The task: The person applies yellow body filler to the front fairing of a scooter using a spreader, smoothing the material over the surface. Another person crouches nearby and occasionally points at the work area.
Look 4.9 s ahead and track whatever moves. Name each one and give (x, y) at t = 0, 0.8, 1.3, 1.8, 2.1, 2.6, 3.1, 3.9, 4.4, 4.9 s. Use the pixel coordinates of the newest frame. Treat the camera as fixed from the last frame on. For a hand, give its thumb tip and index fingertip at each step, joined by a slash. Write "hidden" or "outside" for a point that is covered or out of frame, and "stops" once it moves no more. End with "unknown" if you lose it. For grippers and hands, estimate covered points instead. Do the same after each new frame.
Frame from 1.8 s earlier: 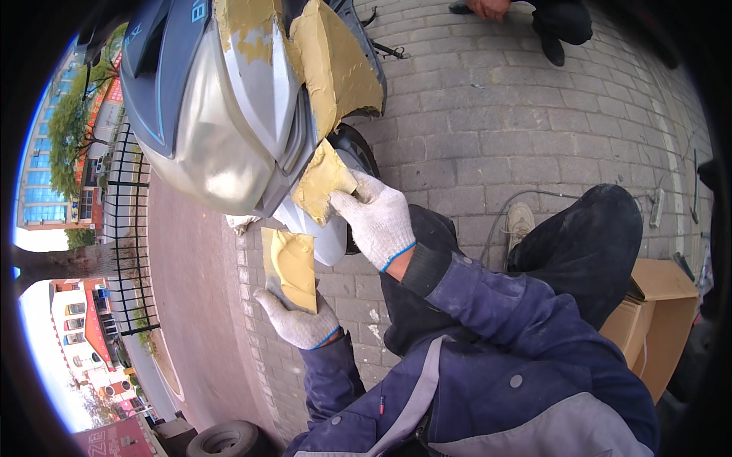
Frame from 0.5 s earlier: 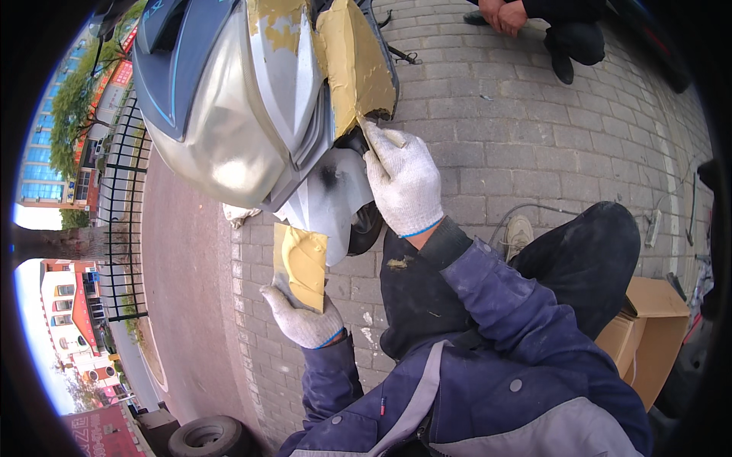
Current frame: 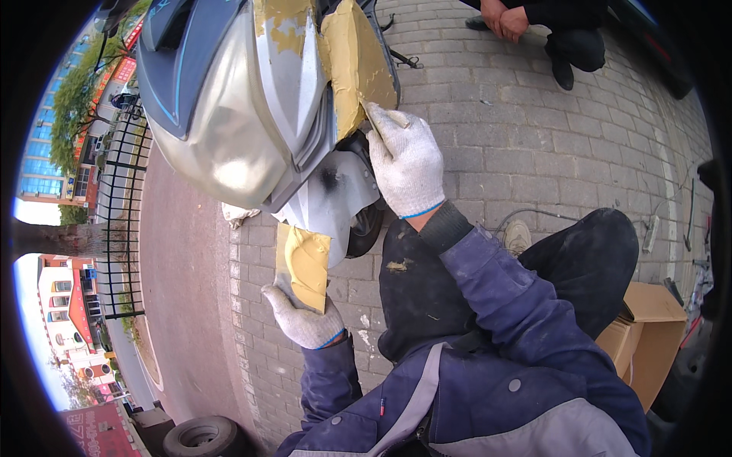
wide metal scraper with yellow filler: (303, 266) (310, 264) (309, 263) (309, 261) (309, 262) (330, 239) (339, 208) (250, 179) (180, 156) (168, 161)
small filler-coated spreader: (376, 126) (370, 102) (371, 114) (382, 109) (375, 131) (362, 194) (408, 172) (412, 67) (364, 22) (366, 61)
left hand: (261, 291)/(279, 266) (268, 290)/(284, 260) (268, 286)/(284, 257) (267, 284)/(283, 258) (267, 286)/(283, 258) (280, 253)/(303, 223) (279, 236)/(309, 204) (193, 240)/(208, 185) (177, 170)/(151, 175) (129, 215)/(144, 168)
right hand: (374, 136)/(373, 107) (392, 130)/(368, 102) (391, 141)/(368, 113) (391, 133)/(383, 107) (373, 145)/(372, 117) (382, 210)/(367, 181) (431, 194)/(413, 170) (428, 77)/(416, 61) (381, 34)/(372, 19) (374, 79)/(368, 53)

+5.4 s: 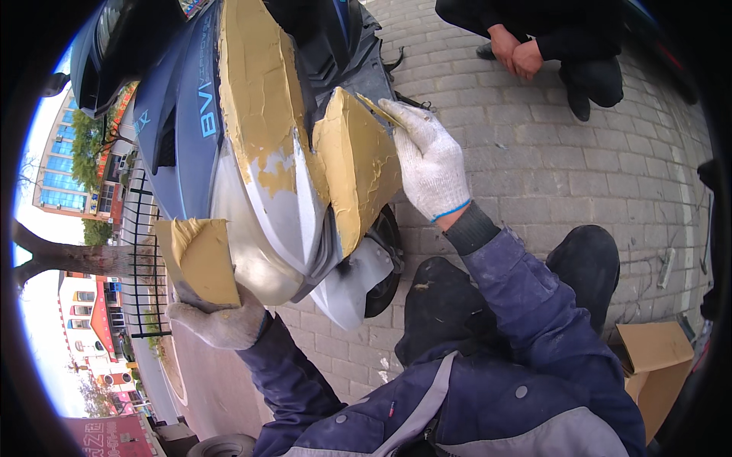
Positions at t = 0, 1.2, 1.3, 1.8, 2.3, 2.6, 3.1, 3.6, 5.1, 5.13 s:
wide metal scraper with yellow filler: (198, 263) (196, 267) (197, 265) (198, 249) (190, 252) (188, 251) (195, 243) (200, 240) (238, 273) (273, 278)
small filler-coated spreader: (380, 112) (375, 112) (360, 103) (368, 191) (396, 134) (381, 136) (402, 136) (393, 168) (476, 219) (482, 220)
left hand: (203, 276)/(186, 276) (169, 314)/(173, 267) (169, 314)/(174, 267) (186, 284)/(175, 267) (180, 285)/(170, 262) (172, 298)/(168, 264) (191, 272)/(174, 261) (209, 260)/(180, 257) (213, 307)/(224, 275) (230, 315)/(248, 276)
right hand: (400, 133)/(389, 108) (389, 129)/(377, 104) (379, 122)/(366, 98) (376, 205)/(366, 181) (408, 151)/(403, 130) (389, 155)/(383, 132) (413, 152)/(408, 132) (406, 182)/(401, 159) (491, 225)/(476, 201) (496, 228)/(480, 203)

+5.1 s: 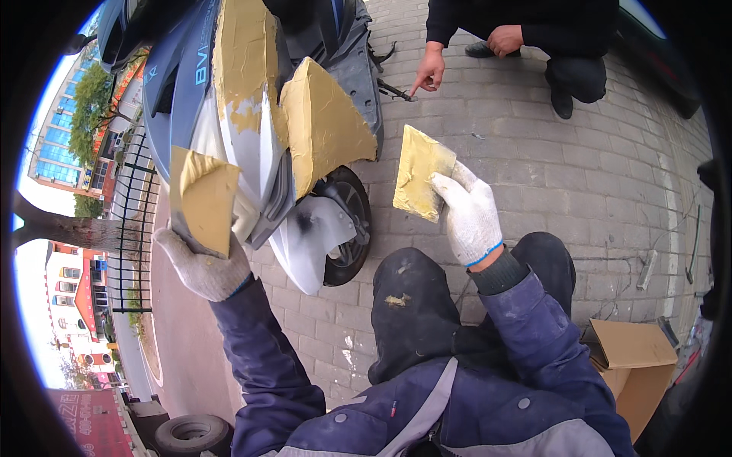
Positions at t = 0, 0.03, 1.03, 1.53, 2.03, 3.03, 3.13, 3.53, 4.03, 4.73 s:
wide metal scraper with yellow filler: (204, 201) (232, 209) (381, 206) (267, 221) (266, 224) (269, 215) (270, 214) (267, 216) (264, 219) (266, 214)
small filler-coated spreader: (422, 173) (427, 172) (407, 198) (388, 154) (378, 153) (352, 120) (346, 122) (383, 146) (375, 152) (335, 108)
left hand: (177, 227)/(192, 202) (189, 236)/(211, 204) (334, 228)/(354, 209) (230, 272)/(243, 238) (231, 274)/(243, 241) (233, 262)/(246, 232) (233, 261)/(246, 229) (233, 264)/(243, 230) (228, 266)/(243, 230) (229, 259)/(242, 225)
right hand: (435, 177)/(424, 158) (439, 179)/(427, 159) (434, 212)/(412, 193) (392, 145)/(385, 140) (377, 145)/(373, 140) (339, 134)/(352, 117) (334, 136)/(346, 116) (384, 136)/(378, 131) (372, 144)/(369, 133) (325, 126)/(334, 96)

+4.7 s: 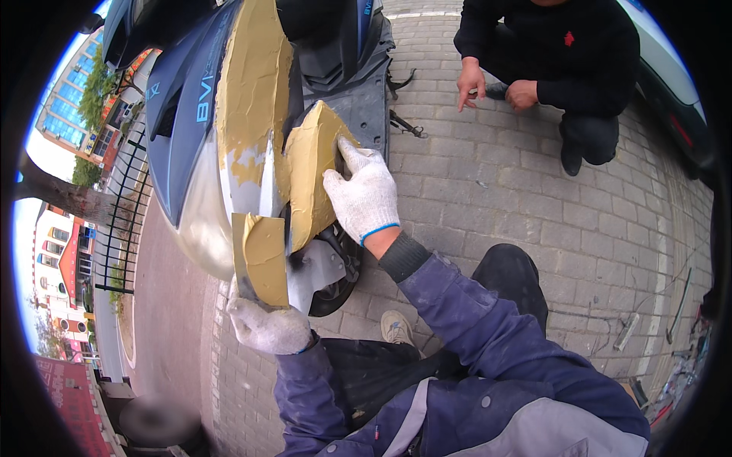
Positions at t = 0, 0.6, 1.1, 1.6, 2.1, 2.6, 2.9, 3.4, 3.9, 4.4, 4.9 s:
wide metal scraper with yellow filler: (261, 260) (266, 256) (261, 260) (285, 249) (298, 253) (282, 257) (277, 257) (305, 252) (306, 254) (325, 254) (322, 258)
small filler-coated spreader: (343, 155) (372, 156) (334, 139) (339, 179) (340, 225) (344, 123) (326, 157) (346, 233) (404, 246) (422, 230) (382, 270)
left hand: (223, 305)/(236, 265) (232, 296)/(246, 255) (224, 306)/(238, 263) (236, 275)/(256, 245) (256, 263)/(274, 243) (236, 278)/(258, 248) (236, 275)/(255, 252) (258, 262)/(279, 243) (253, 270)/(272, 246) (273, 268)/(295, 246) (269, 280)/(294, 252)
right hand: (330, 175)/(344, 140) (374, 164)/(374, 145) (332, 154)/(342, 126) (346, 197)/(343, 164) (349, 248)/(333, 216) (373, 142)/(352, 121) (354, 174)/(328, 156) (367, 252)/(346, 228) (418, 242)/(402, 227) (431, 249)/(429, 226) (394, 292)/(381, 277)

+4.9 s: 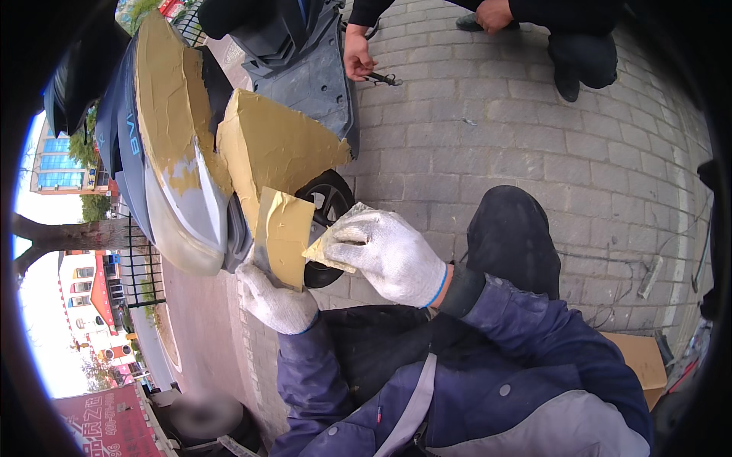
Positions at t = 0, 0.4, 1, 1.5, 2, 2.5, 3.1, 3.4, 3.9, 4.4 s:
wide metal scraper with yellow filler: (282, 238) (246, 252) (249, 249) (247, 252) (246, 248) (243, 250) (242, 250) (242, 250) (240, 248) (236, 254)
small filler-coated spreader: (336, 240) (329, 157) (264, 91) (265, 119) (280, 177) (255, 102) (264, 102) (264, 127) (286, 96) (276, 167)
left hand: (234, 270)/(256, 238) (214, 295)/(223, 257) (214, 290)/(228, 250) (214, 294)/(228, 256) (213, 289)/(225, 255) (211, 294)/(222, 257) (210, 294)/(220, 257) (211, 295)/(223, 260) (206, 294)/(220, 254) (205, 298)/(217, 258)
right hand: (356, 261)/(334, 248) (346, 167)/(334, 150) (278, 99)/(267, 84) (279, 134)/(264, 108) (299, 183)/(277, 166) (286, 109)/(253, 99) (280, 114)/(259, 98) (276, 136)/(260, 117) (303, 111)/(292, 92) (285, 178)/(271, 159)

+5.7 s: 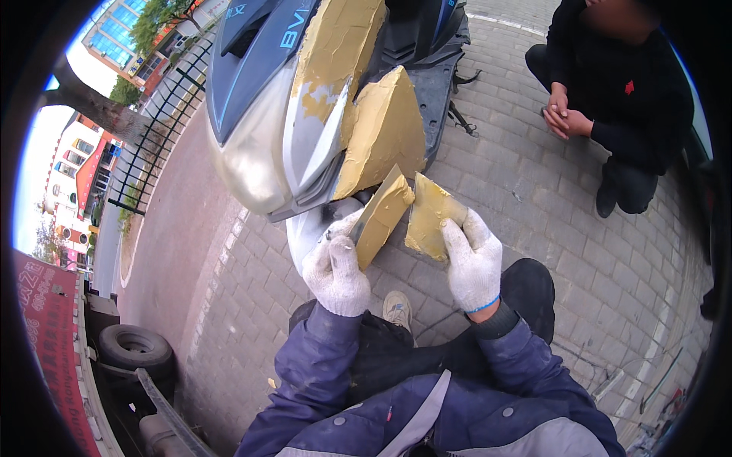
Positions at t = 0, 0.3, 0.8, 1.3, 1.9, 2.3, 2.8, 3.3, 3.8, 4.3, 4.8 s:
wide metal scraper with yellow filler: (381, 216) (391, 219) (381, 207) (387, 216) (386, 216) (398, 225) (380, 217) (341, 210) (331, 210) (328, 206) (330, 203)
small filler-coated spreader: (433, 218) (437, 214) (392, 256) (478, 178) (423, 238) (458, 194) (455, 207) (423, 228) (391, 15) (364, 38) (376, 96)
left hand: (337, 234)/(350, 210) (370, 234)/(377, 214) (352, 225)/(364, 196) (319, 214)/(344, 193) (334, 215)/(359, 200) (351, 217)/(381, 206) (336, 217)/(361, 204) (305, 225)/(324, 204) (286, 229)/(309, 207) (286, 226)/(307, 201) (288, 223)/(309, 200)
right hand: (448, 227)/(444, 208) (449, 221)/(442, 203) (408, 268)/(392, 250) (495, 200)/(489, 174) (435, 245)/(423, 221) (451, 229)/(456, 194) (461, 230)/(463, 205) (439, 241)/(427, 220) (404, 27)/(396, 11) (378, 57)/(366, 32) (401, 122)/(381, 95)

